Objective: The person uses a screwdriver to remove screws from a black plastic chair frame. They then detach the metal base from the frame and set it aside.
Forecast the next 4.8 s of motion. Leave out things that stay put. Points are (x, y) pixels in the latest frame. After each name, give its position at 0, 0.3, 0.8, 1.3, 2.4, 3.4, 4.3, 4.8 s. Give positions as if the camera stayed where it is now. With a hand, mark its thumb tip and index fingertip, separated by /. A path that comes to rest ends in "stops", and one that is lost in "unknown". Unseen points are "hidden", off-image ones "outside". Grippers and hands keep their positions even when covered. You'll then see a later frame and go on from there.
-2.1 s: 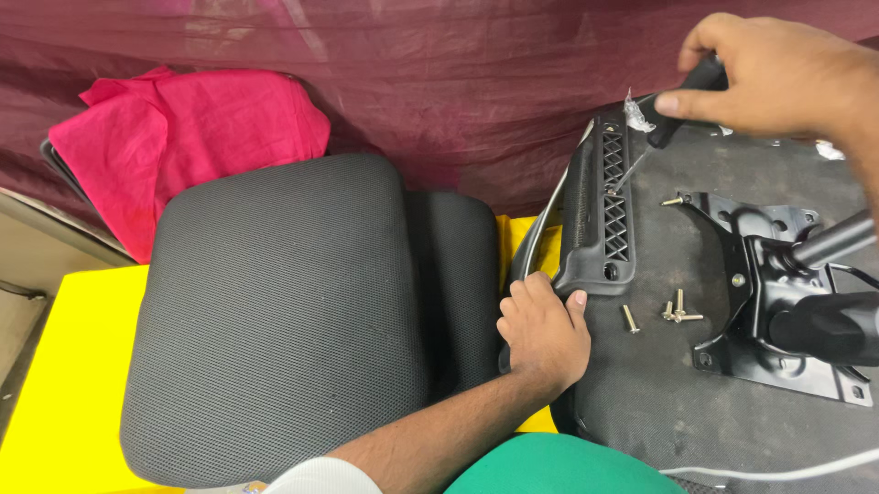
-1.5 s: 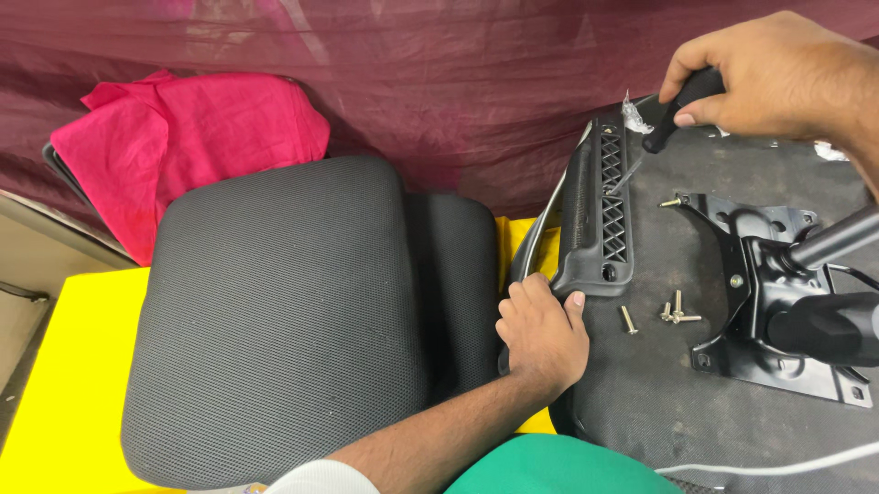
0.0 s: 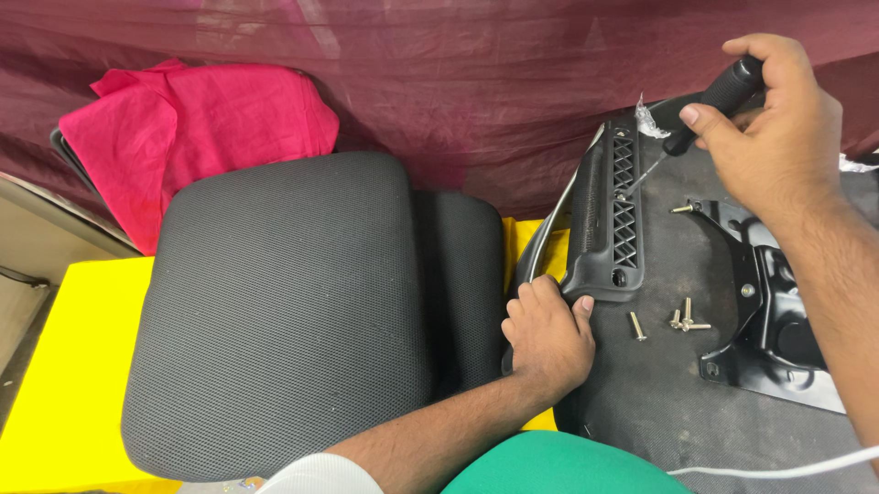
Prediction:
right hand: (691, 113)/(732, 53) (688, 116)/(726, 56) (692, 110)/(732, 54) (694, 108)/(733, 58) (682, 104)/(717, 89) (708, 110)/(734, 79) (700, 101)/(738, 92) (699, 96)/(735, 94)

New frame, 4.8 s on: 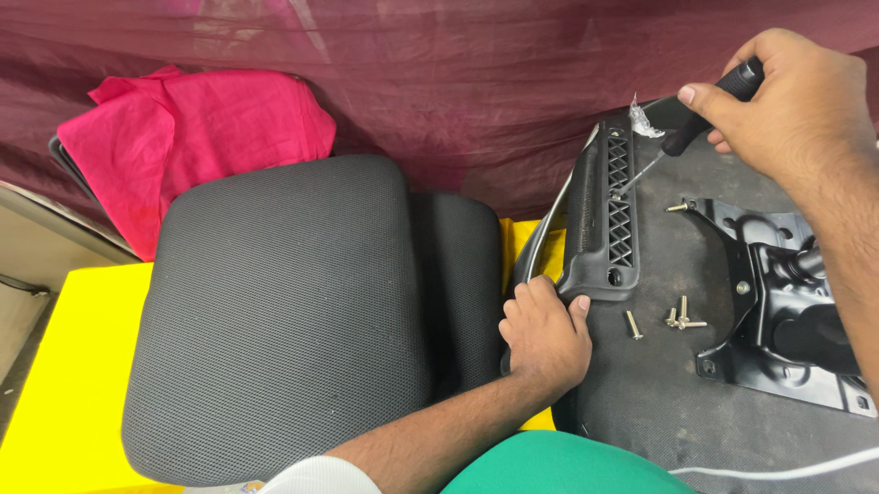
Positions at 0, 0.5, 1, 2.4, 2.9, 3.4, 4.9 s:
black-handled screwdriver: (681, 139) (677, 141) (675, 134) (676, 157) (689, 175) (669, 171) (680, 149)
left hand: (583, 303)/(550, 292) (583, 303)/(550, 291) (584, 301)/(551, 290) (603, 263)/(567, 224) (640, 269)/(561, 233) (633, 267)/(573, 244) (633, 269)/(570, 243)
right hand: (693, 93)/(729, 90) (687, 85)/(743, 78) (691, 94)/(721, 75) (693, 150)/(716, 117) (723, 165)/(759, 143) (705, 153)/(743, 135) (715, 136)/(727, 114)

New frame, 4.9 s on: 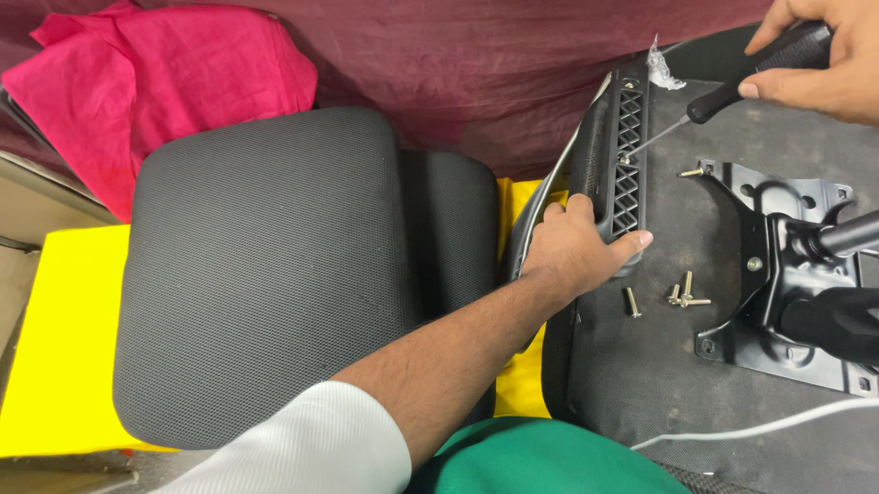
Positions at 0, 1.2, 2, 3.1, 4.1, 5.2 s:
right hand: (750, 91)/(766, 64) (747, 97)/(738, 68) (745, 98)/(738, 67) (727, 98)/(738, 62) (735, 48)/(787, 55) (737, 79)/(765, 51)

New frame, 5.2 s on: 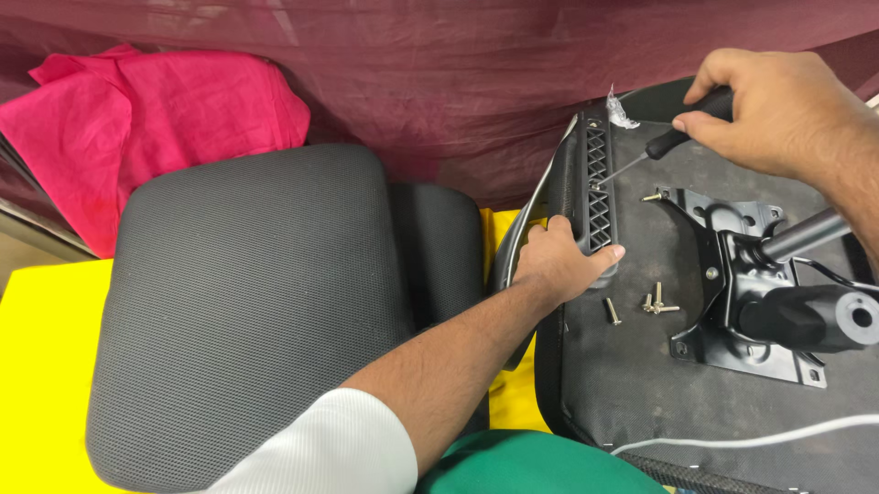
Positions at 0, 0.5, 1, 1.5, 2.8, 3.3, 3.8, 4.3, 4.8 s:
black-handled screwdriver: (665, 143) (662, 143) (666, 146) (655, 144) (664, 157) (649, 154) (640, 141) (648, 146) (663, 142)
right hand: (691, 129)/(711, 108) (672, 127)/(684, 88) (689, 134)/(721, 103) (682, 146)/(676, 106) (689, 132)/(732, 122) (662, 115)/(717, 113) (649, 110)/(680, 110) (659, 126)/(687, 98) (680, 106)/(693, 80)

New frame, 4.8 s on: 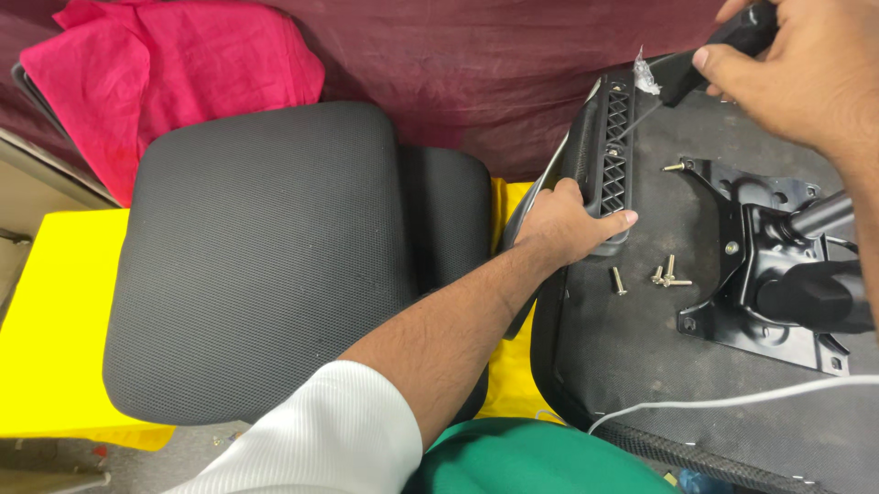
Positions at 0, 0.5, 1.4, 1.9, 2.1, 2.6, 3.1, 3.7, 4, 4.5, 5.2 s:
black-handled screwdriver: (677, 89) (670, 99) (660, 124) (665, 117) (665, 112) (675, 102) (671, 102) (666, 102) (673, 93) (672, 98) (661, 94)
right hand: (697, 48)/(714, 18) (681, 70)/(720, 33) (685, 99)/(720, 111) (692, 81)/(733, 58) (692, 73)/(734, 55) (703, 62)/(724, 71) (690, 81)/(691, 58) (682, 72)/(717, 49) (695, 62)/(723, 42) (701, 97)/(686, 73) (677, 63)/(701, 46)

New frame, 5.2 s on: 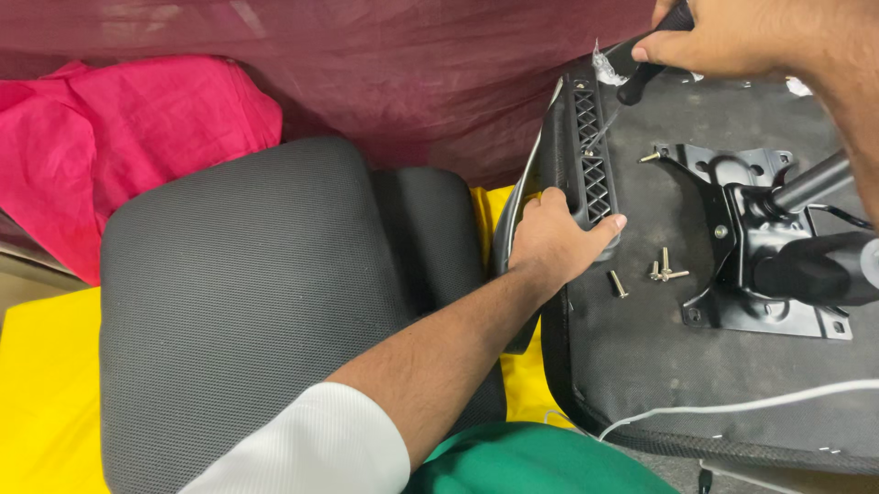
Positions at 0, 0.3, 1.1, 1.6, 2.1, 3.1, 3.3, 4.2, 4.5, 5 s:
black-handled screwdriver: (635, 88) (631, 93) (647, 93) (642, 99) (650, 98) (641, 96) (643, 96) (641, 93) (648, 87) (637, 86)
right hand: (647, 57)/(668, 36) (648, 79)/(649, 53) (673, 86)/(684, 38) (672, 91)/(678, 46) (691, 90)/(696, 42) (656, 66)/(680, 46) (657, 76)/(675, 39) (640, 54)/(694, 32) (661, 54)/(696, 35) (660, 74)/(663, 44)

